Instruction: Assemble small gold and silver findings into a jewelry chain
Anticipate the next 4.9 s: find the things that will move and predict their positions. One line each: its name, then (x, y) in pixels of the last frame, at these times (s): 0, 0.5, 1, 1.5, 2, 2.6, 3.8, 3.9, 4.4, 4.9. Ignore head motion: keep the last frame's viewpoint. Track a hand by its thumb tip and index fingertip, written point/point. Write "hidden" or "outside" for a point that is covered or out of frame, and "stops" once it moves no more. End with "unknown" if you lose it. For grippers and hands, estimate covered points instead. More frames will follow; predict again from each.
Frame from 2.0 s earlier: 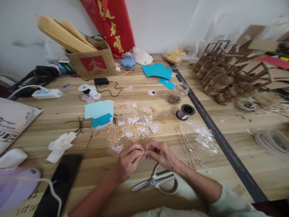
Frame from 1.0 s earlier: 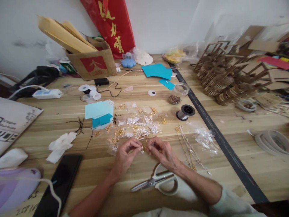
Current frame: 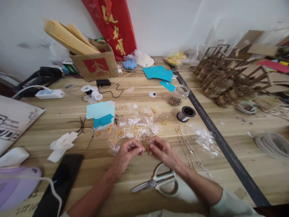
black smartphone: (59, 187) (59, 187) (59, 187) (59, 187) (59, 187) (59, 187) (65, 179) (65, 179) (65, 180) (68, 189)
left hand: (143, 148)/(142, 150) (145, 149)/(142, 151) (145, 148)/(142, 150) (144, 150)/(143, 152) (147, 150)/(146, 156) (148, 161)/(148, 149) (73, 176)/(50, 173) (73, 176)/(50, 173) (73, 180)/(43, 181) (75, 194)/(42, 198)
right hand: (149, 145)/(149, 147) (147, 149)/(147, 152) (150, 146)/(150, 149) (150, 148)/(150, 151) (146, 155)/(149, 153) (148, 152)/(150, 155) stops

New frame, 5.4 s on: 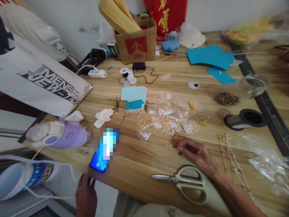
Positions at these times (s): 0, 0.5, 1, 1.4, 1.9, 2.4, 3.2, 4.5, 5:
black smartphone: (105, 150) (104, 151) (105, 151) (104, 150) (104, 151) (104, 151) (102, 152) (99, 153) (105, 156)
left hand: (92, 170)/(90, 163) (96, 159)/(95, 150) (98, 160)/(94, 151) (99, 160)/(93, 152) (99, 160)/(95, 154) (94, 162)/(97, 153) (93, 163)/(98, 154) (95, 164)/(99, 157) unknown

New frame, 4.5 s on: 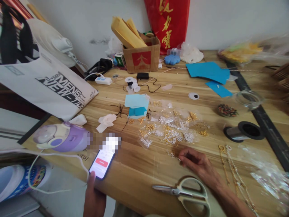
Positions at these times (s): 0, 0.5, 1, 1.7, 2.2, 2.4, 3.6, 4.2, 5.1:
black smartphone: (105, 157) (112, 160) stops
short beaded jewelry chain: (174, 156) (174, 156) (174, 156) (184, 157) (187, 161) (186, 160) (186, 154) (187, 154) (186, 158)
right hand: (179, 157)/(181, 161) (180, 157)/(181, 162) (179, 157)/(181, 162) (186, 156)/(185, 159) (189, 156)/(187, 159) (189, 156)/(186, 158) (190, 155)/(183, 155) (192, 155)/(187, 154) (189, 157)/(185, 157)

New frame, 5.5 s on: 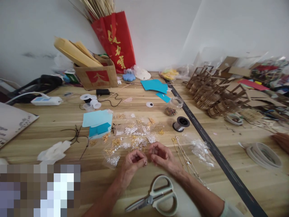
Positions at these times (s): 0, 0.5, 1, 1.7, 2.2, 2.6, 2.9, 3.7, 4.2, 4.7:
left hand: (148, 159)/(144, 162) (145, 155)/(142, 159) (146, 156)/(143, 160) (146, 156)/(143, 160) (146, 157)/(143, 159) (146, 157)/(142, 160) (145, 156)/(142, 159) stops
right hand: (151, 156)/(149, 152) (149, 163)/(147, 158) (149, 156)/(149, 158) (148, 157)/(148, 158) (148, 159)/(147, 155) (148, 157)/(149, 160) (146, 163)/(146, 157) (148, 159)/(146, 160) stops

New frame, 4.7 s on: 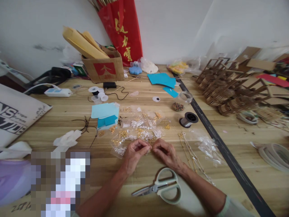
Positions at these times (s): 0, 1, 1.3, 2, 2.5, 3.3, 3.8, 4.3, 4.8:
left hand: (150, 147)/(148, 149) (154, 151)/(151, 152) (154, 152)/(152, 152) (150, 153)/(153, 156) (150, 154)/(151, 156) (152, 153)/(152, 155) (152, 154)/(153, 156) (151, 153)/(152, 154) (152, 151)/(151, 153)
right hand: (154, 149)/(154, 153) (155, 157)/(148, 157) (156, 156)/(149, 155) (155, 156)/(150, 157) (155, 156)/(149, 155) (154, 150)/(153, 152) stops

